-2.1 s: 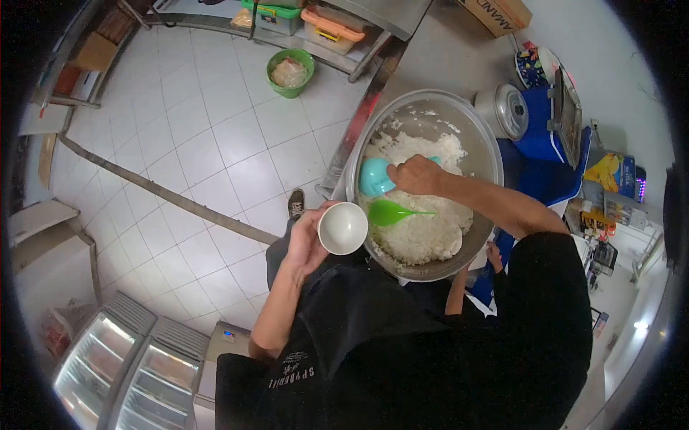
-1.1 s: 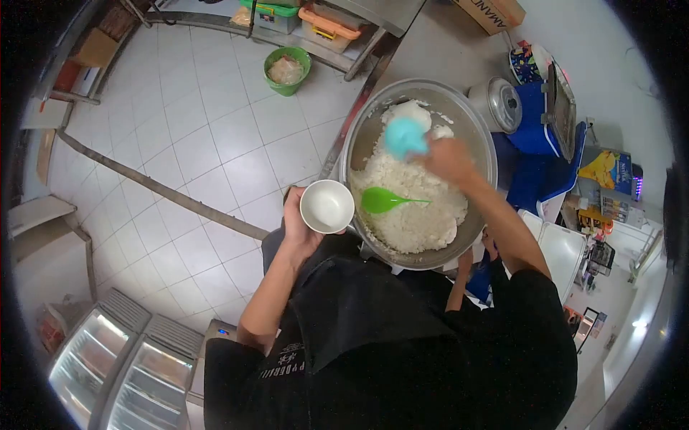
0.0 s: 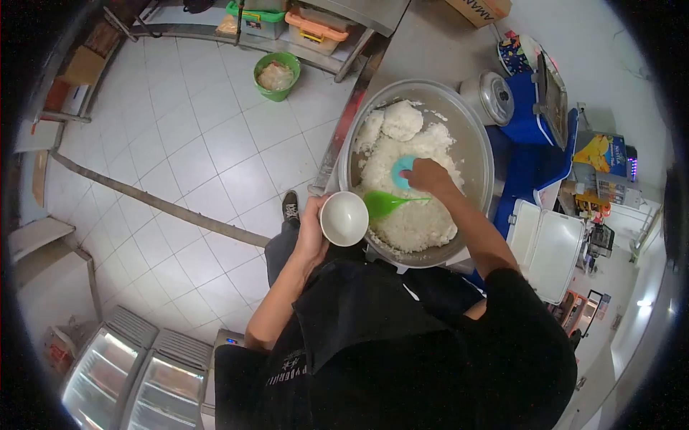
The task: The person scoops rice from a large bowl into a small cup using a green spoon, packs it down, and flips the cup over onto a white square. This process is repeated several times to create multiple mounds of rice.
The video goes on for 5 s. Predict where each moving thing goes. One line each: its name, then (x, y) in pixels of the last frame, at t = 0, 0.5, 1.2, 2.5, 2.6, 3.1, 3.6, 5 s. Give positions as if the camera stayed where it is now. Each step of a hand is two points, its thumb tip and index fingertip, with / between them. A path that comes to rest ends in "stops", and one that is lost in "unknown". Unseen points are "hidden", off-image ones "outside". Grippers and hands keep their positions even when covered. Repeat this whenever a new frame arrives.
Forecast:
small white cup: (343, 218) (340, 220) (337, 217) (333, 215) (331, 215) (332, 217) (328, 213) (388, 169)
green rice spoon: (386, 203) (386, 203) (386, 203) (386, 203) (386, 203) (386, 203) (387, 202) (421, 168)
turquoise ladle: (407, 172) (408, 161) (401, 145) (413, 130) (406, 149) (379, 174) (458, 163) (458, 163)
left hand: (319, 194)/(340, 195) (321, 197)/(342, 199) (317, 193)/(338, 193) (310, 192)/(332, 193) (308, 195)/(331, 194) (312, 195)/(337, 197) (309, 194)/(335, 190) (377, 148)/(385, 148)
right hand: (402, 173)/(418, 173) (405, 150)/(415, 172) (394, 134)/(410, 147) (407, 126)/(421, 128) (407, 149)/(421, 151) (384, 183)/(399, 177) (410, 206)/(407, 201) (423, 177)/(419, 167)

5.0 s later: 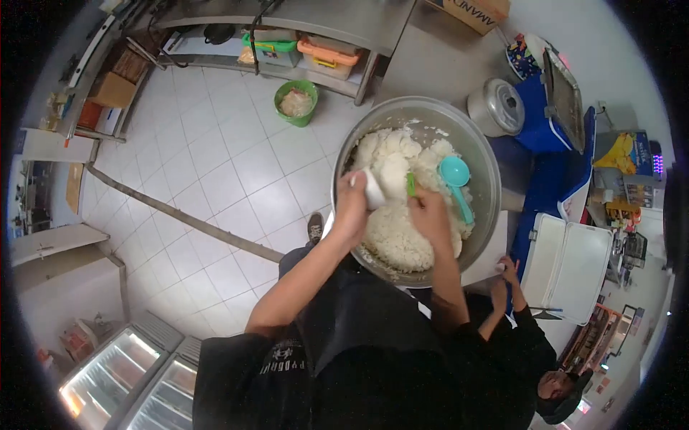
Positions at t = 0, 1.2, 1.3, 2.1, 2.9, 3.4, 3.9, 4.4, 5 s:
small white cup: (371, 189) (395, 205) (393, 200) (315, 210) (410, 177) (401, 177) (397, 181) (399, 171) (407, 193)
green rice spoon: (411, 186) (403, 199) (402, 195) (365, 201) (472, 207) (440, 208) (415, 206) (444, 195) (434, 202)
left hand: (357, 170)/(370, 169) (386, 185)/(396, 184) (382, 179)/(393, 178) (284, 194)/(309, 182) (397, 152)/(415, 148) (383, 154)/(401, 150) (385, 157)/(401, 152) (383, 148)/(403, 144) (397, 167)/(416, 163)
right hand: (411, 195)/(409, 186) (406, 216)/(401, 201) (410, 211)/(404, 197) (374, 204)/(375, 201) (480, 225)/(480, 202) (460, 224)/(454, 199) (442, 219)/(431, 196) (468, 204)/(459, 183) (432, 234)/(430, 197)

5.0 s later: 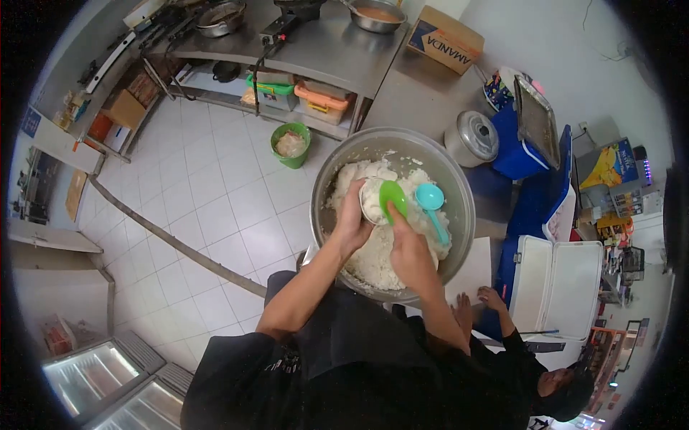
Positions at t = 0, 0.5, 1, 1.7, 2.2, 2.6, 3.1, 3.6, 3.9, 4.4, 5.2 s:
small white cup: (374, 201) (368, 224) (371, 226) (370, 215) (397, 200) (494, 268) (485, 271) (466, 265) (323, 181) (338, 199) (316, 211)
green rice spoon: (394, 202) (390, 229) (377, 226) (396, 216) (455, 279) (429, 362) (405, 392) (498, 291) (433, 248) (419, 216) (450, 235)
left hand: (364, 178)/(381, 175) (366, 201)/(378, 203) (364, 202)/(375, 205) (360, 194)/(374, 195) (385, 180)/(408, 182) (495, 251)/(503, 256) (487, 285)/(498, 269) (490, 245)/(484, 270) (324, 141)/(359, 162) (311, 174)/(339, 175) (292, 191)/(321, 189)
right hand: (397, 236)/(392, 201) (397, 245)/(389, 229) (377, 242)/(374, 229) (401, 230)/(396, 219) (456, 294)/(471, 287) (426, 366)/(432, 368) (403, 395)/(408, 399) (493, 313)/(505, 298) (435, 269)/(437, 259) (425, 221)/(403, 218) (416, 253)/(429, 238)

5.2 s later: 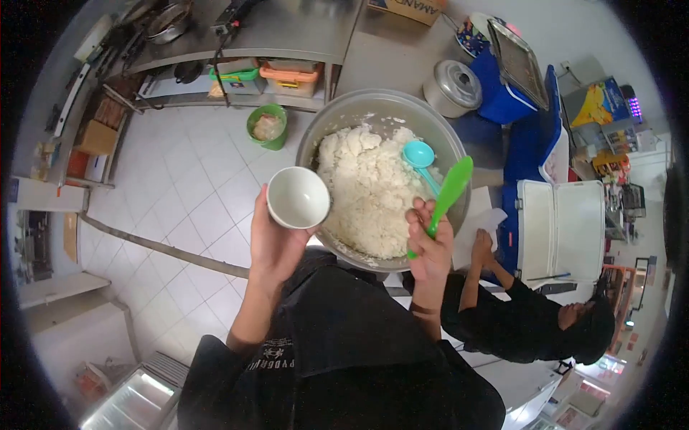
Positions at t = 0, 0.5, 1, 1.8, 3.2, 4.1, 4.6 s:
small white cup: (298, 198) (268, 220) (279, 236) (300, 204) (385, 178) (374, 183) (363, 178)
green rice spoon: (447, 197) (369, 160) (325, 183) (359, 175) (435, 159) (395, 178) (380, 175)
left hand: (268, 183)/(299, 173) (245, 212)/(263, 203) (258, 225)/(276, 216) (272, 191)/(292, 183) (378, 152)/(391, 150) (367, 159)/(382, 157) (359, 150)/(376, 148)
right hand: (413, 222)/(425, 203) (384, 170)/(382, 164) (336, 175)/(334, 173) (371, 180)/(367, 181) (451, 187)/(446, 158) (397, 191)/(393, 189) (398, 178)/(393, 177)

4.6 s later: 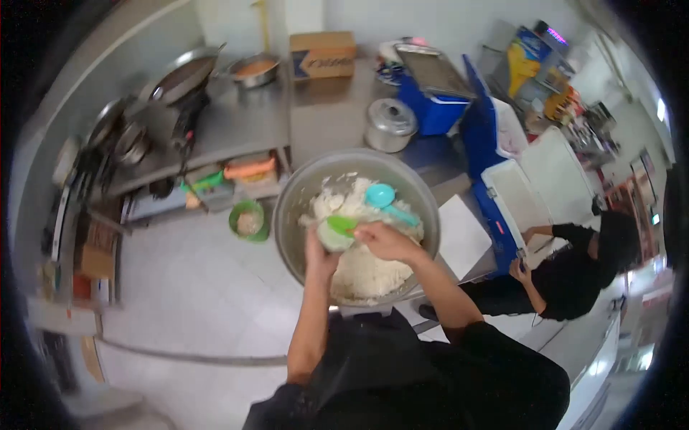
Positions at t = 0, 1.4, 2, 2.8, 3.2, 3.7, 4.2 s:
small white cup: (334, 234) (471, 231) (375, 262) (274, 286) (274, 287) (281, 297) (281, 297)
green rice spoon: (344, 226) (468, 371) (398, 263) (333, 217) (304, 244) (330, 247) (325, 264)
left hand: (321, 213)/(335, 206) (483, 234)/(479, 220) (351, 250)/(365, 239) (250, 277)/(270, 273) (249, 281)/(269, 274) (255, 289)/(275, 284) (257, 289)/(273, 285)
right hand: (359, 222)/(356, 223) (468, 372)/(463, 371) (432, 270)/(423, 267) (340, 222)/(342, 217) (320, 249)/(322, 247) (338, 241)/(339, 237) (335, 260)/(334, 260)

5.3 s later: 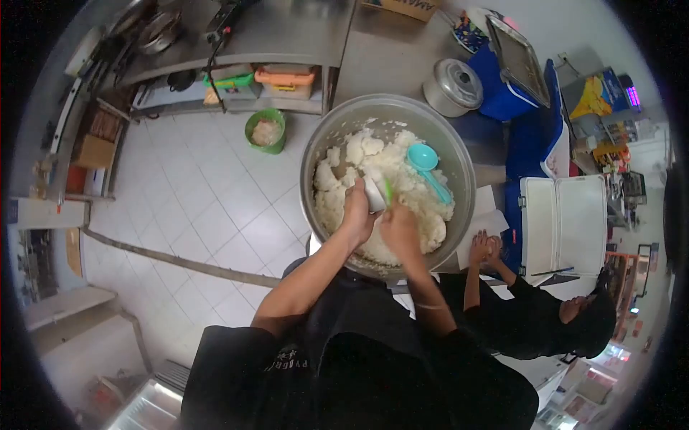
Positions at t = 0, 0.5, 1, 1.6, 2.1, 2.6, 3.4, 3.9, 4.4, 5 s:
small white cup: (374, 193) (374, 177) (382, 193) (338, 188) (308, 261) (340, 286) (495, 245) (512, 247) (324, 265) (303, 257)
green rice spoon: (388, 192) (427, 187) (391, 196) (408, 193) (491, 71) outside (407, 346) (417, 366) (401, 196) (341, 176)
left hand: (359, 175)/(374, 178) (364, 155)/(381, 154) (375, 171)/(389, 174) (322, 167)/(349, 162) (290, 242)/(321, 239) (322, 261)/(360, 262) (504, 233)/(500, 228) (520, 255)/(520, 235) (295, 253)/(318, 243) (275, 238)/(302, 234)
right hand: (387, 205)/(387, 190) (439, 204)/(442, 184) (397, 214)/(392, 203) (417, 219)/(415, 219) (501, 76)/(503, 67) (539, 56)/(547, 40) (405, 345)/(399, 348) (416, 365)/(410, 365) (422, 215)/(416, 196) (354, 172)/(357, 172)

